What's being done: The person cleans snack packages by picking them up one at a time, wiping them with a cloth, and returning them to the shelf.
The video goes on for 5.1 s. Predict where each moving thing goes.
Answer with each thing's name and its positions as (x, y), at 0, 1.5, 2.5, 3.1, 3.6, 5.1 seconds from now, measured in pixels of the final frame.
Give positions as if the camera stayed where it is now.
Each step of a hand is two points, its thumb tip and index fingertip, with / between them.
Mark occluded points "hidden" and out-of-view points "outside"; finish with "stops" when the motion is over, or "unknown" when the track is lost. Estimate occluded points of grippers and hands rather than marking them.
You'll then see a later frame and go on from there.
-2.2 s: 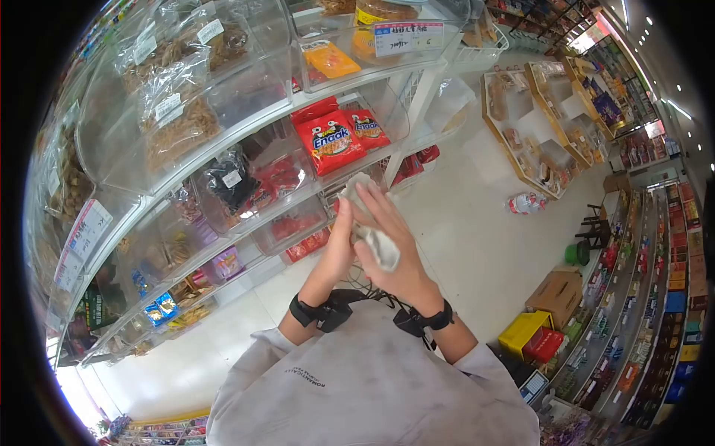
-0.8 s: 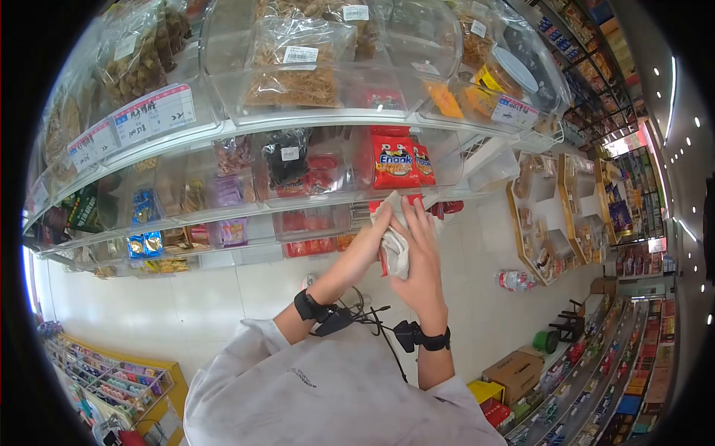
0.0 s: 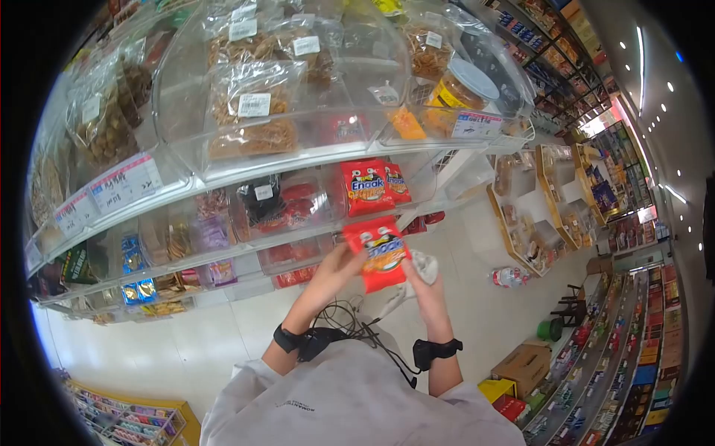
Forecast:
white cleaning cloth: (420, 270) (475, 305) (433, 292) (436, 279) (417, 269) (411, 246)
red Enaak snack packet: (378, 253) hidden (316, 270) (381, 282) (372, 272) (362, 240)
left hand: (363, 252)/(364, 247) (298, 235)/(299, 230) (325, 273)/(322, 259) (399, 271)/(399, 269) (400, 253)/(411, 260) (378, 213)/(390, 216)
right hand: (407, 263)/(407, 256) (479, 301)/(481, 298) (437, 292)/(435, 288) (427, 266)/(420, 261) (409, 270)/(416, 242) (409, 268)/(417, 242)

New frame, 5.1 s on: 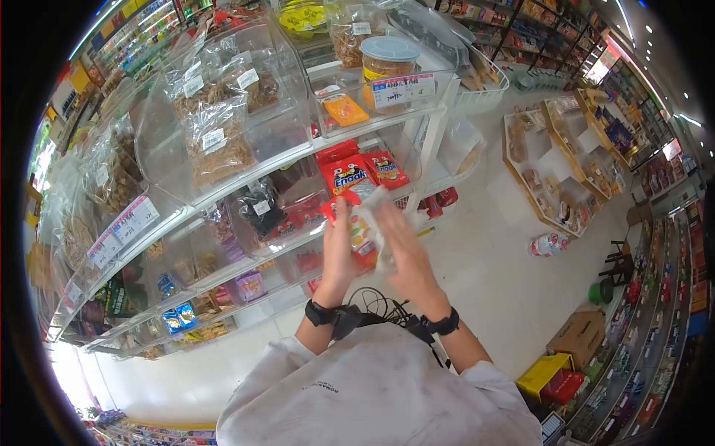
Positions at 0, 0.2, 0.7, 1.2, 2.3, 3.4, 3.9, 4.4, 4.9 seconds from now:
white cleaning cloth: (377, 223) (414, 226) (412, 244) (439, 216) (394, 227) (409, 187) (426, 175) (416, 196) (421, 239)
red Enaak snack packet: (355, 231) (364, 218) (377, 220) (376, 222) (375, 219) (384, 168) stops
left hand: (339, 198)/(357, 200) (336, 199)/(354, 198) (342, 200)/(359, 199) (347, 210)/(363, 208) (333, 205)/(358, 199) (312, 226)/(317, 208) (434, 320)/(456, 295) (432, 346)/(454, 330) (389, 388)/(403, 383)
right hand: (380, 245)/(381, 218) (401, 226)/(398, 216) (400, 244)/(401, 231) (424, 229)/(434, 213) (383, 238)/(387, 216) (399, 169)/(402, 166) (418, 171)/(423, 168) (411, 193)/(416, 189) (414, 235)/(421, 229)

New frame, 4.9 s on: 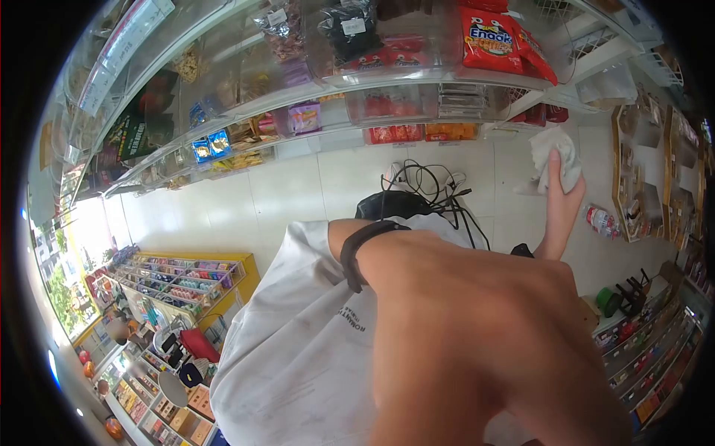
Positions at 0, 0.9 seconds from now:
white cleaning cloth: (555, 158) (608, 240)
left hand: (514, 418)/outside (573, 418)/(596, 431)
right hand: (554, 150)/(557, 146) (614, 239)/(609, 231)

